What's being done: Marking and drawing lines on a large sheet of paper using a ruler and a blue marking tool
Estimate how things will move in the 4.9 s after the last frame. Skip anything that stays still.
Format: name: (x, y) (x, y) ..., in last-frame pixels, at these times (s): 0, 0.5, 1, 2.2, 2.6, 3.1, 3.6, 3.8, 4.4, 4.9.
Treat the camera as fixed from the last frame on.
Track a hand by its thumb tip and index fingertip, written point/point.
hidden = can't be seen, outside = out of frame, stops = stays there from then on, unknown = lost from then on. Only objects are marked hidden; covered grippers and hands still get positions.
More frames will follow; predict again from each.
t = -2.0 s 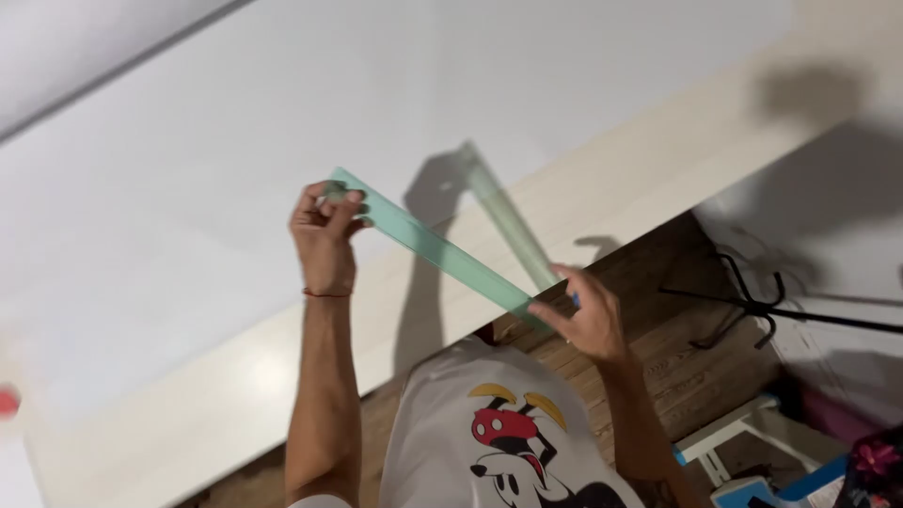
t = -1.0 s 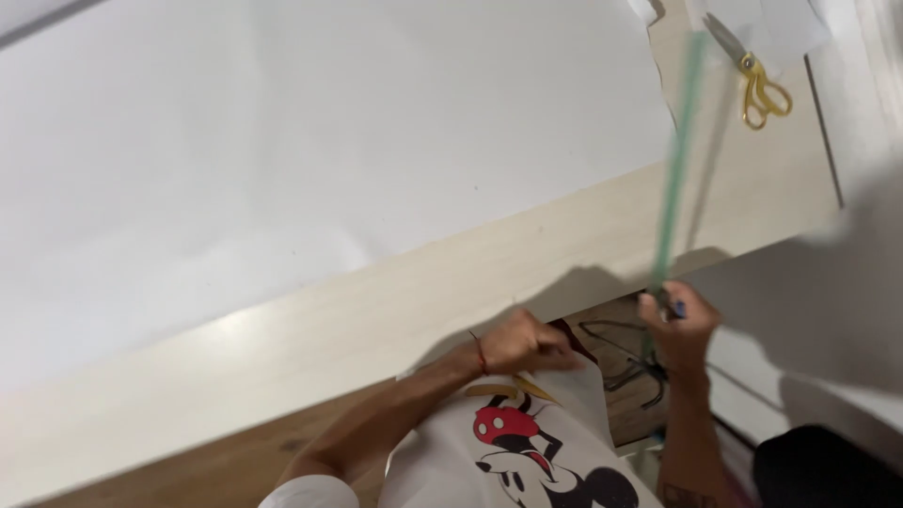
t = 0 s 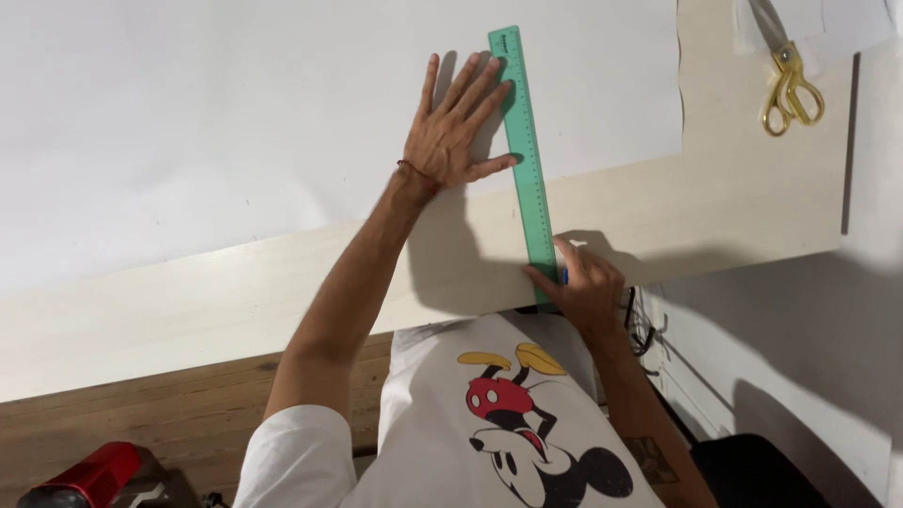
green plastic ruler: (526, 167) (527, 162) (525, 161) (560, 172) (590, 166) (598, 166) (603, 153) (606, 151) (602, 154) (602, 159)
blue tailor's chalk: (564, 277) (564, 276) (565, 278) (581, 257) (622, 254) (680, 31) outside outside (665, 201) (630, 251)
left hand: (521, 162)/(511, 79) (521, 155)/(514, 63) (522, 160)/(514, 66) (558, 156)/(560, 63) (587, 153)/(590, 58) (591, 150)/(600, 52) (590, 140)/(594, 42) (592, 141)/(595, 42) (590, 146)/(594, 47) (594, 149)/(602, 57)
right hand: (523, 269)/(555, 243) (522, 266)/(552, 239) (522, 269)/(551, 242) (539, 254)/(572, 224) (575, 260)/(613, 214) (652, 22)/(636, 36) outside outside (625, 191)/(642, 172) (587, 245)/(619, 215)

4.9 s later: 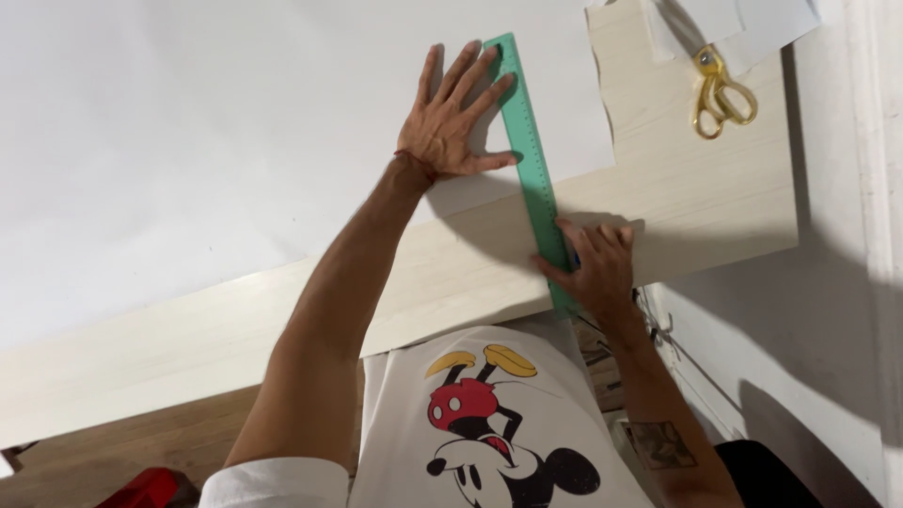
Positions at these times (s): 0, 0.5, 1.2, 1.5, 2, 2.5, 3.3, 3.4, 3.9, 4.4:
green plastic ruler: (532, 172) (532, 169) (530, 162) (525, 156) (514, 147) (508, 138) (506, 136) (503, 135) (507, 138) (512, 157)
blue tailor's chalk: (574, 260) (573, 258) (622, 224) (615, 95) (525, 14) (508, 20) (503, 23) (507, 19) (502, 20) (564, 185)
left hand: (520, 163)/(514, 74) (518, 162)/(513, 72) (515, 155)/(512, 66) (513, 148)/(511, 62) (508, 143)/(505, 61) (502, 138)/(502, 56) (497, 134)/(503, 56) (493, 133)/(502, 55) (494, 136)/(506, 54) (498, 150)/(502, 61)
right hand: (531, 258)/(560, 224) (532, 252)/(560, 223) (630, 218)/(610, 222) (608, 100)/(614, 74) (517, 18)/(511, 12) (508, 18)/(502, 13) (509, 15)/(498, 10) (518, 8)/(502, 11) (505, 9)/(500, 13) (562, 184)/(559, 178)

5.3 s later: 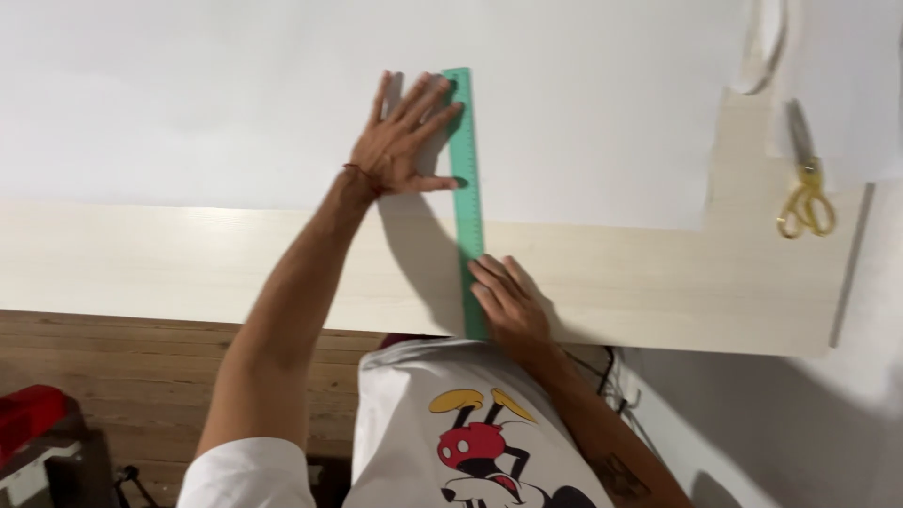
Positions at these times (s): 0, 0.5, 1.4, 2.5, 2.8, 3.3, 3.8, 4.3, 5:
green plastic ruler: (468, 202) (486, 193) (489, 204) (485, 191) (488, 194) (486, 187) (489, 189) (489, 191) (488, 197)
blue tailor's chalk: (539, 268) (479, 284) hidden (529, 69) (515, 70) (513, 73) (510, 75) (503, 75) (605, 129)
left hand: (458, 189)/(460, 102) (473, 182)/(487, 95) (480, 185)/(488, 104) (469, 177)/(490, 102) (478, 180)/(485, 99) (464, 168)/(484, 97) (464, 173)/(482, 99) (470, 174)/(484, 99) (472, 181)/(483, 102)
right hand: (484, 298)/(472, 287) (478, 286)/(478, 280) (481, 281)/(479, 275) (524, 69)/(519, 67) (508, 66)/(503, 63) (503, 70)/(507, 69) (517, 69)/(505, 69) (504, 65)/(499, 68) (590, 129)/(601, 133)

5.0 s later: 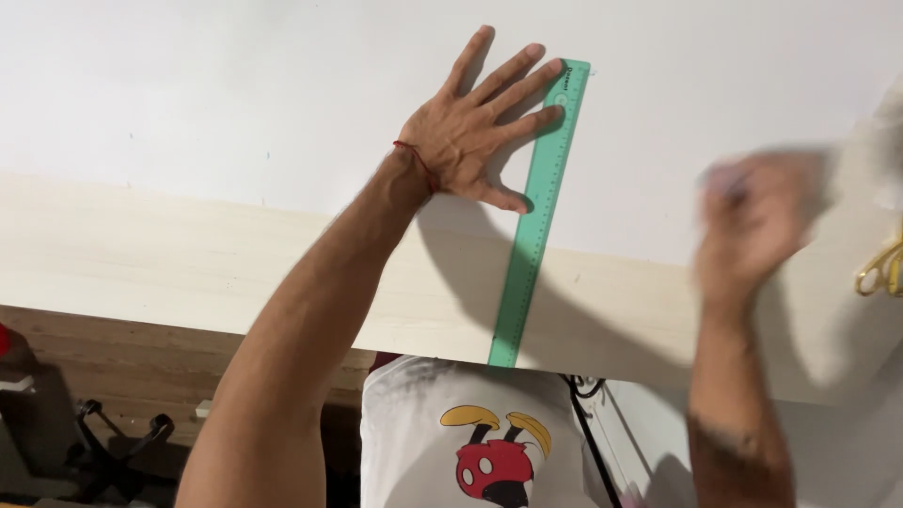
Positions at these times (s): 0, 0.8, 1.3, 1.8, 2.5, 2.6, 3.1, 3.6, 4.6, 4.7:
green plastic ruler: (536, 214) (525, 222) (525, 222) (519, 207) (439, 206) (414, 214) (383, 200) (383, 190) (366, 193) (366, 194)
blue tailor's chalk: (735, 189) (640, 214) hidden hidden (535, 354) (494, 368) hidden hidden (445, 185) (447, 96)
left hand: (538, 218)/(561, 108) (485, 283)/(458, 234) (468, 262)/(442, 231) (487, 287)/(464, 238) (424, 348)/(437, 273) (406, 345)/(415, 273) (344, 246)/(355, 157) (352, 206)/(372, 98) (341, 208)/(372, 86) (345, 206)/(369, 86)
right hand: (721, 191)/(721, 186) (641, 228)/(625, 226) unknown

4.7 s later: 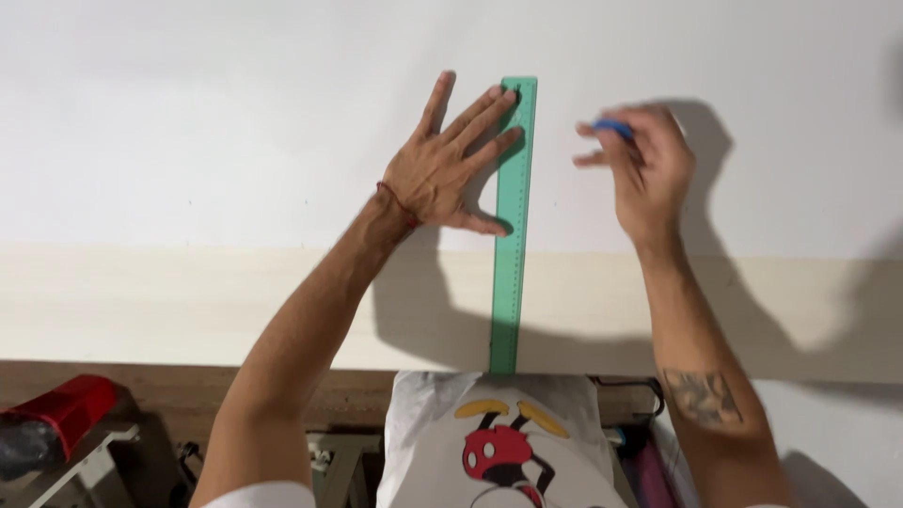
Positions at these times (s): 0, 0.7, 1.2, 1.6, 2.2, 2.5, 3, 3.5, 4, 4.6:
green plastic ruler: (511, 224) (514, 223) (516, 223) (514, 225) (513, 232) (511, 236) (502, 235) (489, 239) (428, 242) (360, 246)
blue tailor's chalk: (612, 128) (554, 84) (547, 82) (539, 83) (540, 86) (537, 84) (552, 255) (560, 345) (465, 323) (404, 358)
left hand: (513, 239)/(520, 128) (517, 233)/(514, 128) (511, 232)/(515, 128) (513, 233)/(516, 127) (511, 238)/(495, 148) (509, 235)/(494, 147) (512, 235)/(496, 136) (506, 112)/(448, 42) (453, 323)/(451, 287) (381, 332)/(377, 289)
right hand: (601, 135)/(602, 124) (547, 78)/(542, 77) (556, 74)/(542, 75) (555, 72)/(539, 77) (556, 71)/(540, 78) (550, 68)/(538, 77) (543, 265)/(548, 251) (555, 352)/(549, 345) (464, 329)/(458, 322) (397, 361)/(397, 352)

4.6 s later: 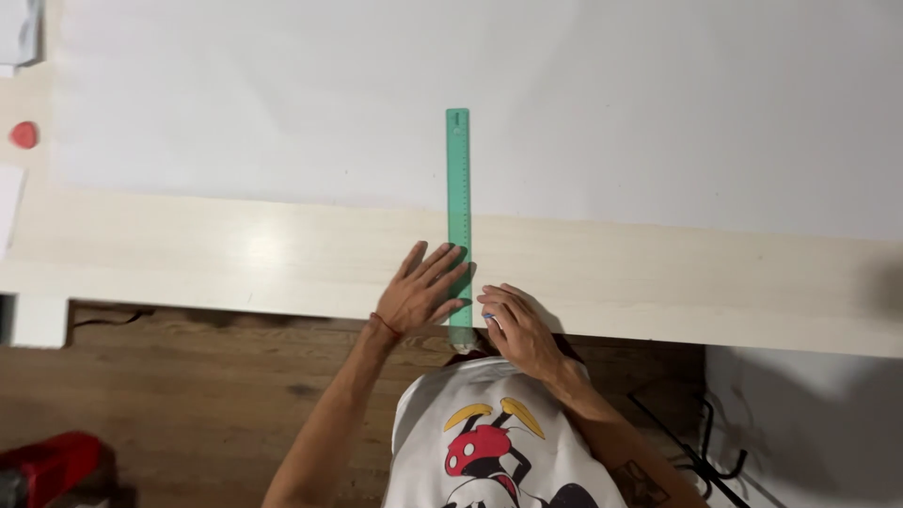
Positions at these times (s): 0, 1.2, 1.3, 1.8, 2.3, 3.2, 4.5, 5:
green plastic ruler: (460, 226) (452, 202) (453, 200) (450, 202) (445, 199) (442, 194) (446, 210) (447, 220)
blue tailor's chalk: (490, 316) hidden hidden hidden (473, 99) (463, 99) (553, 49) hidden
left hand: (469, 298)/(471, 257) (452, 192)/(454, 133) (452, 196)/(453, 132) (452, 197)/(453, 132) (451, 197)/(450, 130) (445, 192)/(449, 131) (450, 197)/(436, 139) (381, 172)/(352, 130)
right hand: (484, 316)/(483, 313) (452, 279)/(444, 267) (451, 277)/(445, 267) (470, 232)/(470, 221) (470, 101)/(468, 93) (465, 98)/(464, 92) (545, 55)/(547, 50) (466, 302)/(455, 287)

